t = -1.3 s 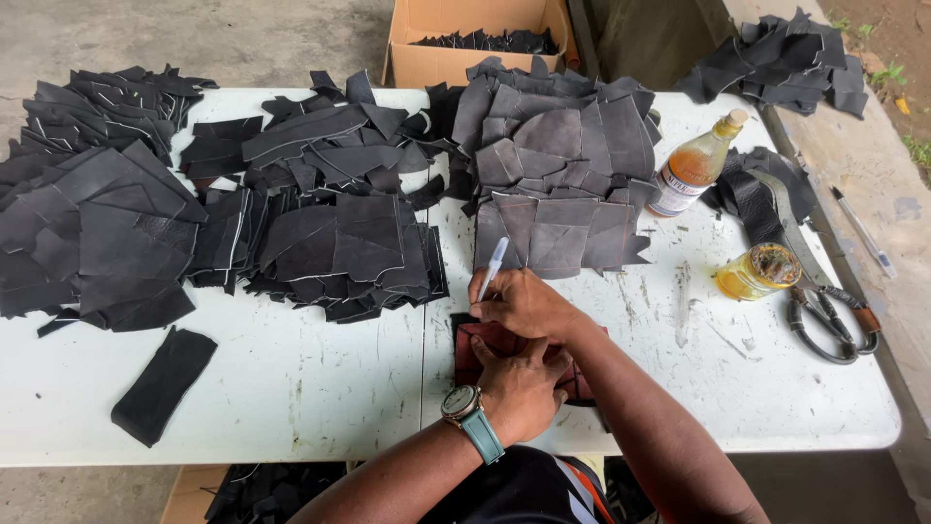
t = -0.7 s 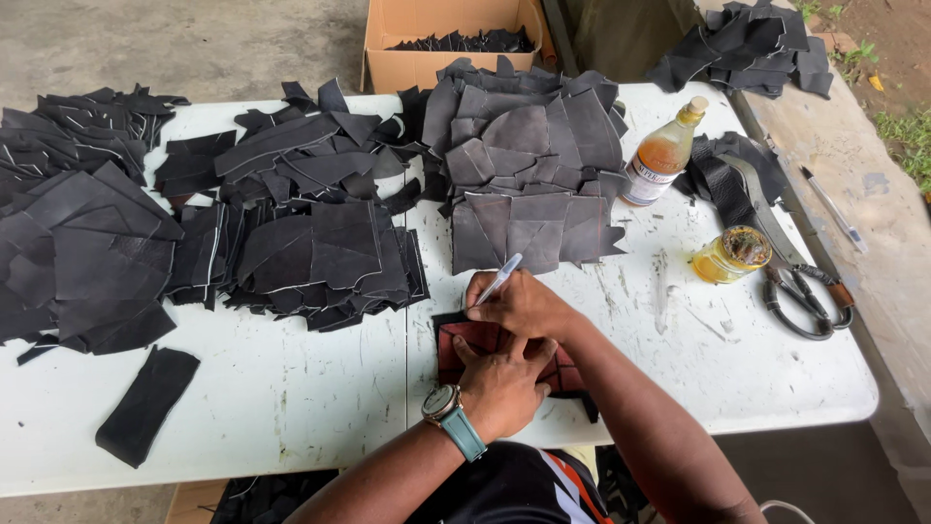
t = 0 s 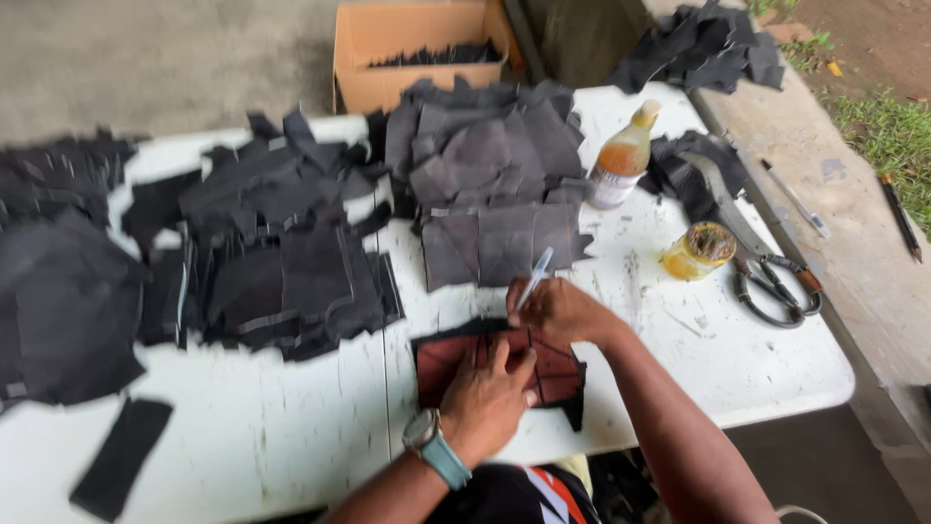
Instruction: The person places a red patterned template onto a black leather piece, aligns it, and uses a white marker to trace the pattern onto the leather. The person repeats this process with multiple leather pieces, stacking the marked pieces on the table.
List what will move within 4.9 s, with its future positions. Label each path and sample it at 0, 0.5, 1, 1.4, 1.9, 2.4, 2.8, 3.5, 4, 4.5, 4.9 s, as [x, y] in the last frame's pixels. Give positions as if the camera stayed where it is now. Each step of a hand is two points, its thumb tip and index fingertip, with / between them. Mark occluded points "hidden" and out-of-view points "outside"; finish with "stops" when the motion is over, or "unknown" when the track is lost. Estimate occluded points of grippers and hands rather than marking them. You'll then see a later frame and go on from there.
white marker pen: [534, 279] [583, 270] [584, 275] [442, 288] [417, 280] [421, 276] [440, 283] [588, 270] [600, 309] [605, 323] [606, 343]
left hand: [532, 401]/[528, 353] [549, 390]/[553, 341] [547, 387]/[549, 338] [540, 381]/[542, 342] [538, 382]/[538, 347] [534, 379]/[533, 361] [541, 380]/[537, 350] [555, 368]/[542, 337] [553, 374]/[544, 335] stops
right hand: [504, 323]/[509, 319] [561, 312]/[564, 305] [567, 310]/[569, 307] [449, 325]/[456, 314] [426, 325]/[432, 316] [420, 327]/[425, 318] [431, 327]/[435, 316] [573, 299]/[577, 299] [582, 335]/[591, 334] [584, 348]/[586, 344] [586, 366]/[590, 362]

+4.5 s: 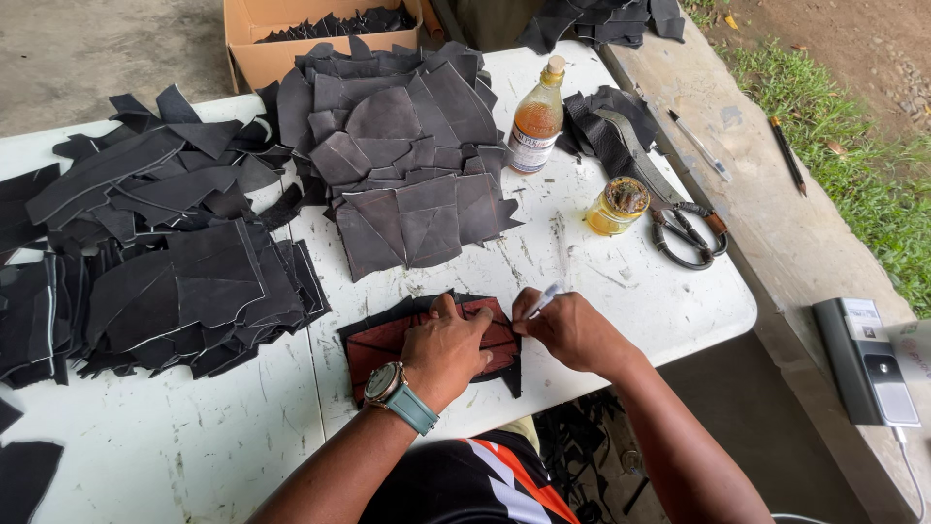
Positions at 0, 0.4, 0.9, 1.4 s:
white marker pen: [538, 304] [541, 325] [543, 333] [531, 335]
right hand: [519, 332]/[521, 327] [522, 350]/[525, 345] [520, 353]/[519, 346] [518, 352]/[518, 345]

